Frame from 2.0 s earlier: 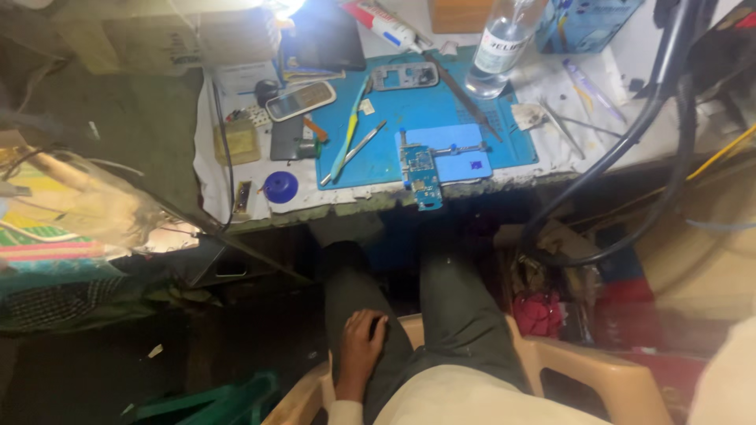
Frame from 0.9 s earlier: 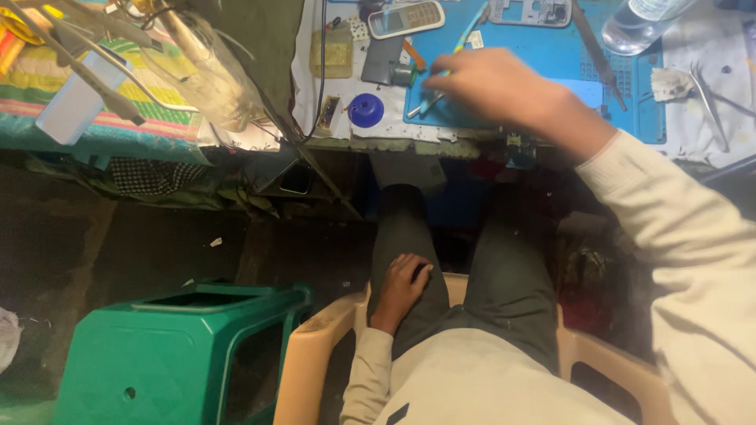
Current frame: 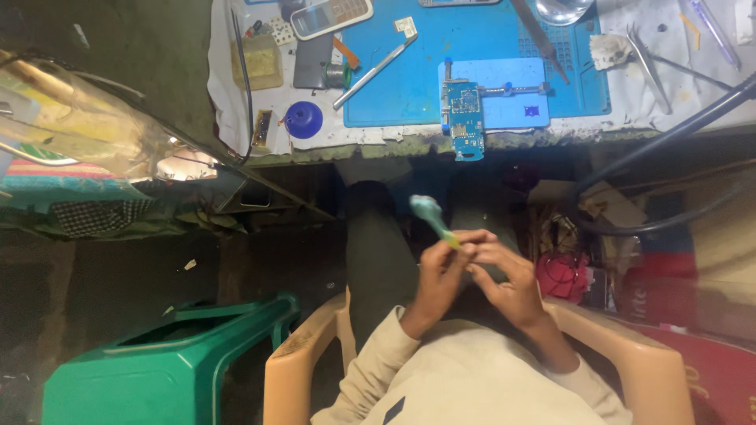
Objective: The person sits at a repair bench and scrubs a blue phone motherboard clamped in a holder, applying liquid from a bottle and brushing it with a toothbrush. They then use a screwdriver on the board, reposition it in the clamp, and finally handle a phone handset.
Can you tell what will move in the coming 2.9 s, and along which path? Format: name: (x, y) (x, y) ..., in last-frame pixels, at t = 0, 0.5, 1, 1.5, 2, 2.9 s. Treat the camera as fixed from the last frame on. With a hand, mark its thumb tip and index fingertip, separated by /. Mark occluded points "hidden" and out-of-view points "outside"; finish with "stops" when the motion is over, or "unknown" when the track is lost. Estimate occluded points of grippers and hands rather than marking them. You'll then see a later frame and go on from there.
blue and yellow toothbrush: (449, 238) (385, 242) (413, 211) (450, 288) (443, 288) (419, 279)
clear plastic bottle with white cap: (563, 8) (527, 143) (502, 235) (483, 302) (476, 299) (475, 292)
left hand: (470, 241)/(482, 230) (382, 255)/(384, 245) (412, 236)/(415, 223) (443, 298)/(444, 283) (436, 298)/(437, 284) (410, 289)/(409, 277)

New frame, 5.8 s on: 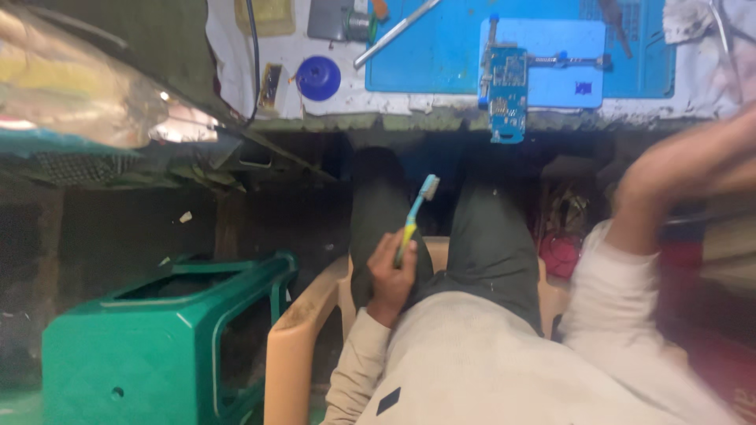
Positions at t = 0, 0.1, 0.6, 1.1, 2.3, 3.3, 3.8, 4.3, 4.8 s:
blue and yellow toothbrush: (410, 227) (448, 215) (544, 182) (547, 158) (550, 180) (550, 171) (546, 139) (549, 143) (540, 108)
left hand: (414, 242)/(411, 226) (440, 237)/(441, 211) (484, 208)/(485, 182) (492, 163)/(496, 142) (491, 169)/(493, 131) (497, 149)/(511, 149) (499, 143)/(512, 134) (502, 143)/(514, 134) (499, 146)/(513, 140)

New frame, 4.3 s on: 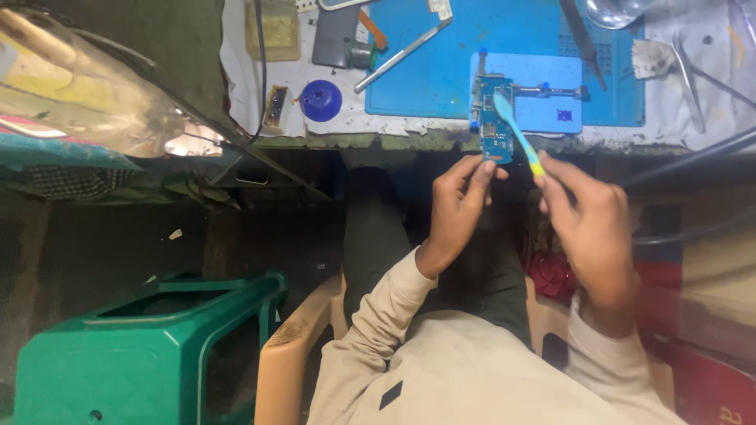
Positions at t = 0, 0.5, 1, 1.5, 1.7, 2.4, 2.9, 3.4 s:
blue and yellow toothbrush: (535, 165) (526, 133) (528, 149) (541, 159) (536, 159) (536, 152) (542, 173) (531, 139)
right hand: (545, 170)/(543, 144) (532, 150)/(532, 132) (534, 153)/(534, 133) (545, 165)/(545, 145) (540, 166)/(539, 147) (537, 168)/(532, 151) (544, 173)/(538, 157) (537, 156)/(534, 142)

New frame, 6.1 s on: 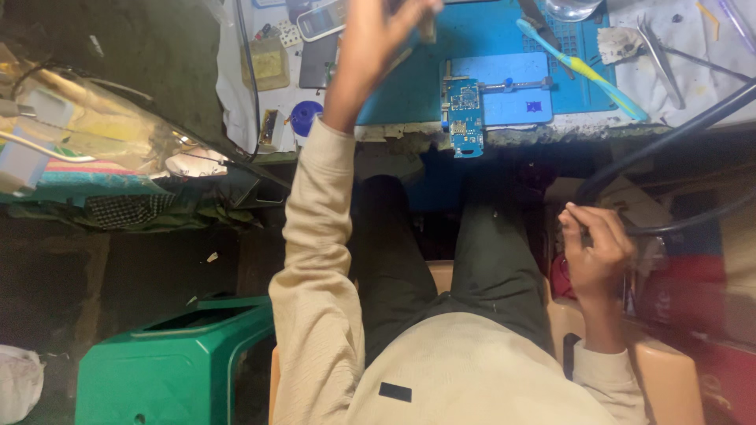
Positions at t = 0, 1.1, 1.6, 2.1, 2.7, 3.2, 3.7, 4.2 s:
small metal shield plate with white label: (428, 26) (485, 207) (405, 120) (404, 117) (404, 117) (404, 117) (407, 110) (474, 71)
curved metal tweezers: (660, 63) (660, 63) (658, 59) (641, 47) (450, 123) (444, 122) (443, 118) (514, 94)
left hand: outside/(437, 0) (477, 216)/(478, 196) (406, 130)/(396, 113) (402, 208)/(394, 195) (402, 238)/(390, 228) stops
right hand: (561, 211)/(569, 203) (491, 219)/(497, 187) (654, 89)/(661, 71) (643, 73)/(645, 57) (480, 141)/(453, 120) (474, 142)/(452, 120) (466, 141)/(451, 115) (523, 110)/(523, 94)

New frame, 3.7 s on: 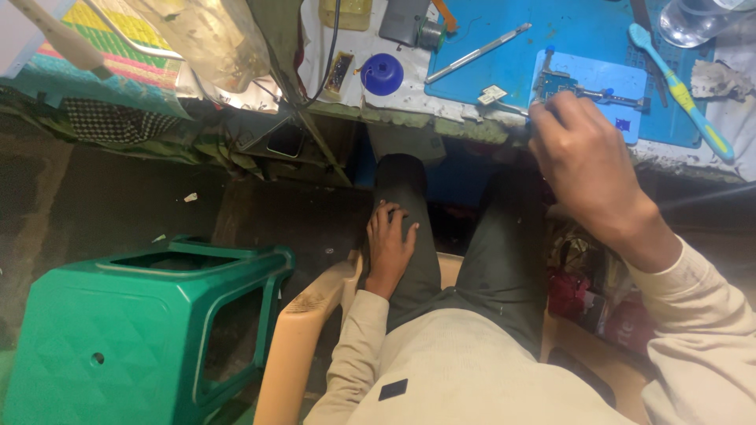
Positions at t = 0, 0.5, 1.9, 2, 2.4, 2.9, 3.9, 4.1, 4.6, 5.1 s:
small metal shield plate with white label: (493, 96) (590, 72) (559, 99) (558, 101) (558, 100) (561, 98) (557, 102) stops
curved metal tweezers: (528, 113) (620, 108) (575, 136) (574, 136) (578, 139) (576, 138) (575, 140) (573, 137) (571, 130) (567, 130)
right hand: (537, 143)/(532, 112) (616, 126)/(623, 111) (572, 153)/(578, 136) (570, 151)/(577, 137) (575, 151)/(581, 141) (574, 152)/(578, 140) (576, 159)/(578, 139) (570, 153)/(577, 132) (568, 141)/(575, 137) (564, 139)/(572, 135)

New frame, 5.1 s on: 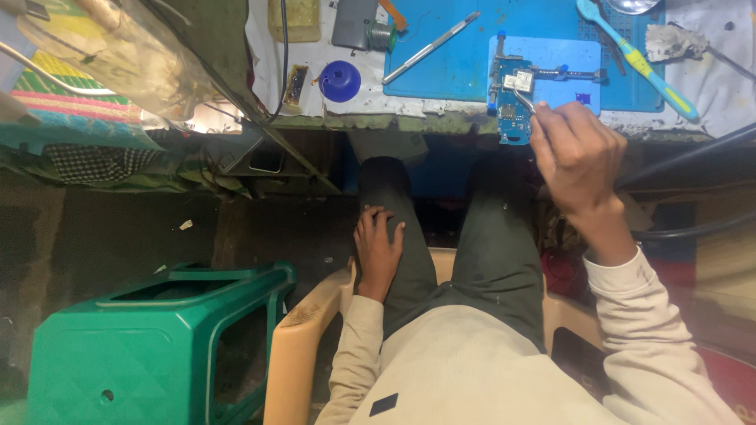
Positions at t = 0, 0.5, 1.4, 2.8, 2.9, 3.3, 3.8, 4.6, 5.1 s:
curved metal tweezers: (533, 110) (543, 103) (536, 108) (552, 115) (553, 115) (553, 115) (617, 80) hidden hidden
right hand: (534, 119)/(540, 114) (547, 118)/(548, 107) (538, 118)/(543, 111) (557, 125)/(560, 114) (558, 127)/(562, 113) (559, 126)/(562, 114) (611, 99)/(619, 86) (528, 91)/(528, 68) (533, 93)/(535, 68)

